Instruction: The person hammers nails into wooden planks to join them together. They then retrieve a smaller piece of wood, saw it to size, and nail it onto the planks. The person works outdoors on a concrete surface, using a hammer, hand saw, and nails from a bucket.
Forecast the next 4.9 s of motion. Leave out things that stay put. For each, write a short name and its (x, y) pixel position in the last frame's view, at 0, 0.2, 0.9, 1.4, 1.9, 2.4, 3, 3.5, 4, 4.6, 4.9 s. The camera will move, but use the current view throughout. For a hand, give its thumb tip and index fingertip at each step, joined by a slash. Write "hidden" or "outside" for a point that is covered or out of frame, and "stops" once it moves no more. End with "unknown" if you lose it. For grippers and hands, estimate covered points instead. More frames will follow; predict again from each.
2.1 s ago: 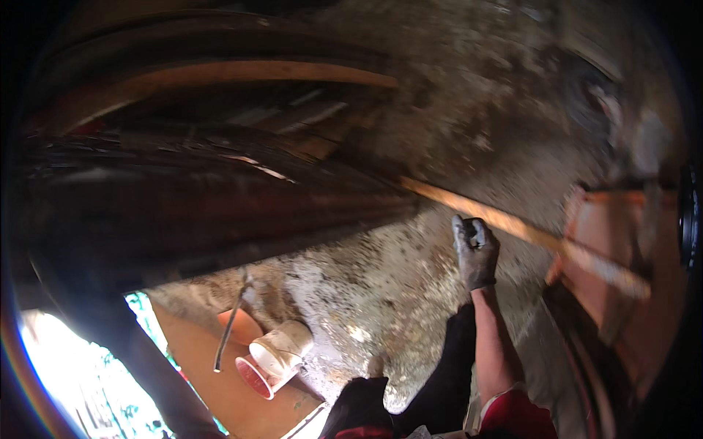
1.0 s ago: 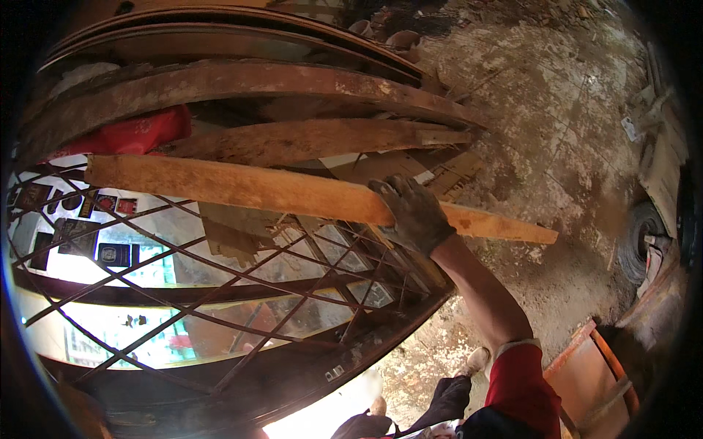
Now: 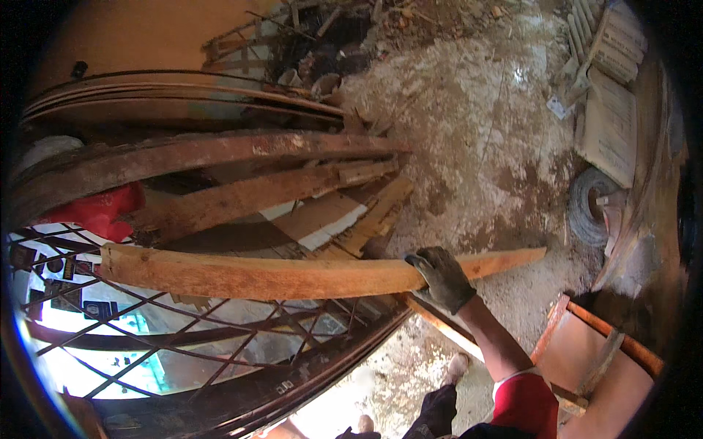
long narrow wooden plank: (373, 277) (394, 252) (589, 186) (553, 245) (455, 403) outside outside outside outside outside outside
left hand: (186, 390)/(153, 386) (188, 391)/(155, 389) (204, 409)/(172, 411) (199, 416)/(168, 420) (331, 436)/(319, 415) outside outside outside outside outside outside
right hand: (415, 288)/(410, 258) (431, 266)/(436, 229) (604, 118)/(614, 94) (612, 96)/(602, 77) (548, 353)/(537, 331) outside outside outside outside outside outside

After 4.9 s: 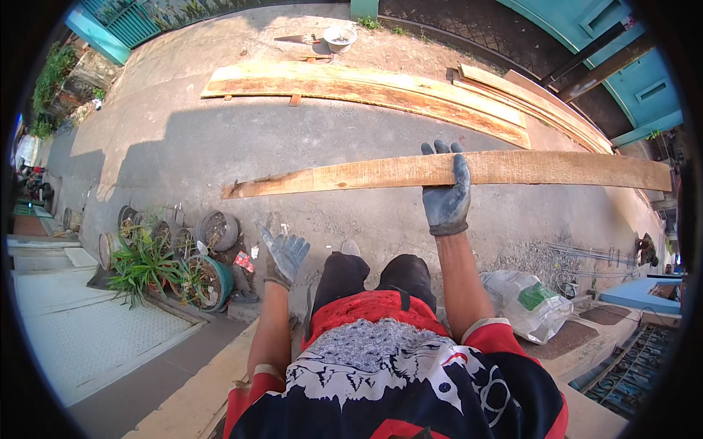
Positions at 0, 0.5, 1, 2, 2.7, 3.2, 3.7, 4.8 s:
long narrow wooden plank: (439, 169) (255, 50) outside (276, 80) (291, 78) stops
claw hammer with wooden handle: (316, 58) (316, 58) (316, 58) (310, 42) (352, 59) (350, 60) (355, 51) (356, 56)
left hand: (263, 232)/(283, 233) (148, 26)/(161, 21) (244, 1)/(241, 6) (276, 86)/(271, 76) (296, 82)/(294, 73) stops
right hand: (460, 158)/(451, 142) (341, 45)/(325, 54) (338, 51)/(339, 57) (307, 39)/(305, 42) (349, 62)/(351, 63) (350, 58)/(353, 60) stops

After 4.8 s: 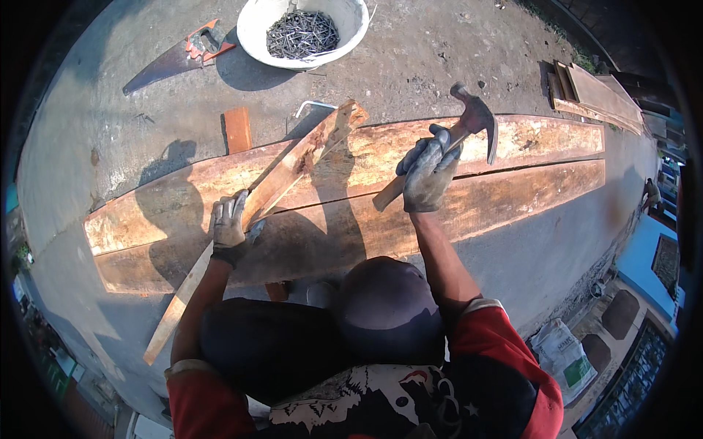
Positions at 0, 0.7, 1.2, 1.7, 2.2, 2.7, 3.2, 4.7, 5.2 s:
long narrow wooden plank: (253, 211) (256, 206) (258, 204) (258, 206) (256, 205) (255, 202) (264, 205) (266, 207) (269, 222)
claw hammer with wooden handle: (445, 145) (428, 145) (384, 141) (474, 126) (402, 147) (426, 152) (449, 214) (379, 197) (370, 216)
left hand: (263, 218)/(245, 188) (268, 221)/(251, 189) (266, 216)/(251, 184) (265, 217)/(248, 185) (267, 214)/(251, 182) (268, 213)/(254, 180) (258, 202)/(253, 198) (285, 211)/(264, 188) (287, 224)/(268, 204)
right hand: (428, 138)/(422, 131) (401, 137)/(394, 135) (382, 134)/(375, 138) (423, 118)/(414, 112) (406, 135)/(402, 136) (399, 142)/(404, 140) (435, 203)/(444, 188) (410, 202)/(430, 203) (394, 222)/(410, 219)

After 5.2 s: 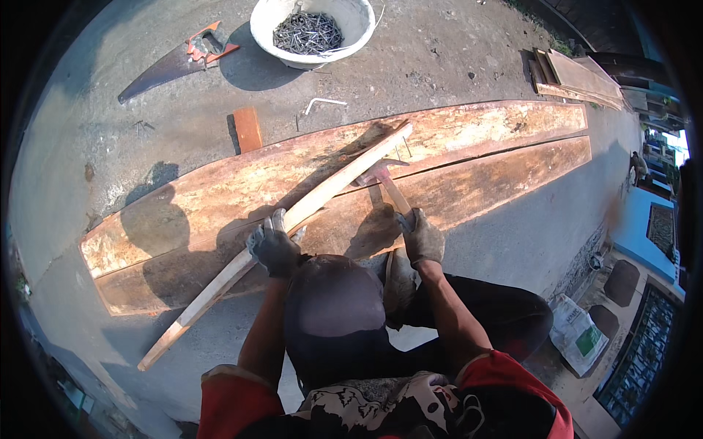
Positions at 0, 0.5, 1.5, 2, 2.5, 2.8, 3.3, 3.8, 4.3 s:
long narrow wooden plank: (283, 225) (289, 221) (277, 216) (276, 214) (277, 214) (280, 215) (268, 215) (271, 198) (263, 207)
claw hammer with wooden handle: (395, 198) (417, 186) (411, 183) (403, 160) (407, 159) (409, 167) (350, 202) (410, 196) (438, 180)
long metal nail: hidden hidden hidden (389, 121) (389, 121) (395, 127) (372, 168) (360, 205) hidden
left hand: (302, 225)/(282, 207) (301, 225)/(280, 208) (293, 219)/(270, 204) (292, 219)/(267, 202) (292, 222)/(267, 206) (293, 223)/(268, 206) (287, 220)/(261, 206) (310, 215)/(293, 185) (355, 202)/(351, 193)
right hand: (407, 210)/(419, 206) (416, 207)/(423, 204) (424, 203)/(416, 217) (418, 177)/(429, 170) (413, 181)/(423, 175) (414, 190)/(424, 187) (366, 215)/(376, 209) (419, 207)/(404, 228) (432, 193)/(447, 191)

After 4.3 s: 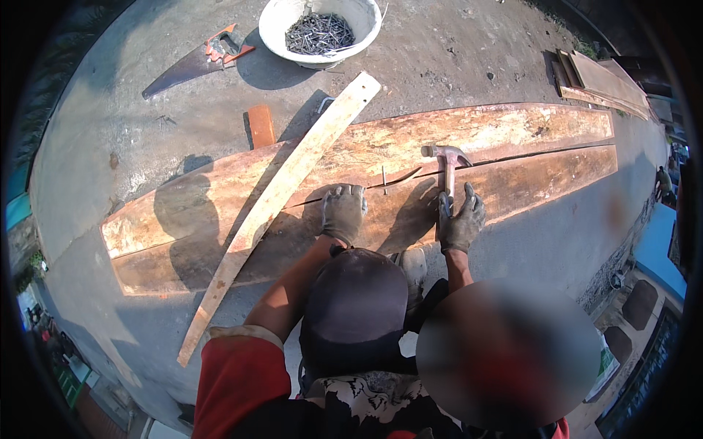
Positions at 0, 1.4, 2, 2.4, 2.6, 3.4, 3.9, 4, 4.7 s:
long narrow wooden plank: (271, 200) (273, 199) (245, 176) (204, 215) (183, 241) (184, 327) (497, 168) (505, 149) (483, 137)
claw hammer with wooden handle: (449, 181) (451, 181) (421, 95) (430, 86) stops
hand saw with orange handle: (198, 63) (198, 63) (198, 63) (198, 63) (204, 60) (297, 242) (578, 193) (581, 187) (553, 152)
left hand: (364, 199)/(360, 190) (239, 273)/(218, 253) (228, 275)/(224, 261) (205, 292)/(216, 285) (195, 305)/(211, 297) (237, 382)/(218, 364) (531, 223)/(490, 213) (537, 204)/(498, 190) (510, 99)/(489, 79)
right hand: (443, 194)/(458, 193) (442, 173)/(462, 163) (408, 113)/(418, 98) (261, 73)/(258, 59) (258, 55)/(241, 51) (361, 257)/(367, 237) (584, 217)/(580, 209) (585, 211)/(582, 203) (564, 184)/(558, 169)

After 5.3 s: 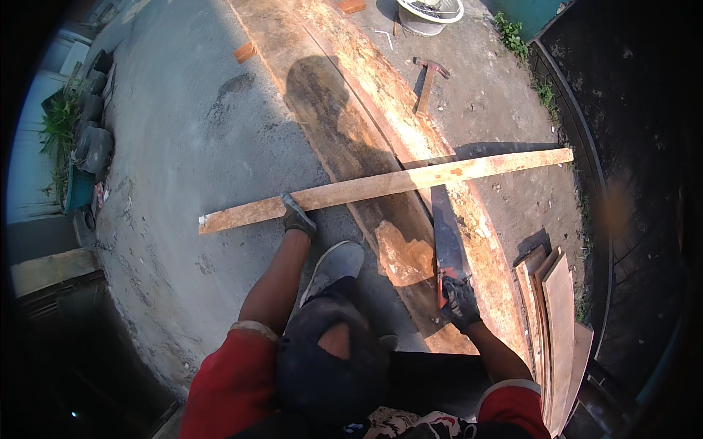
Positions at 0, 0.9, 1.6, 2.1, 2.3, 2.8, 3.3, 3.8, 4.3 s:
long narrow wooden plank: (390, 182) hidden (345, 195) (322, 198) (327, 200) (328, 205) (322, 209) (324, 208) (346, 197)
hand saw with orange handle: (447, 241) (509, 247) (520, 255) (407, 224) (380, 215) (364, 215) (356, 226) (360, 237) (417, 235)
right hand: (446, 301)/(444, 282) (508, 283)/(519, 268) (505, 314)/(517, 298) (405, 255)/(419, 232) (383, 258)/(396, 231) (376, 263)/(387, 234) (375, 280)/(381, 259) (372, 277)/(375, 250) (396, 301)/(414, 277)

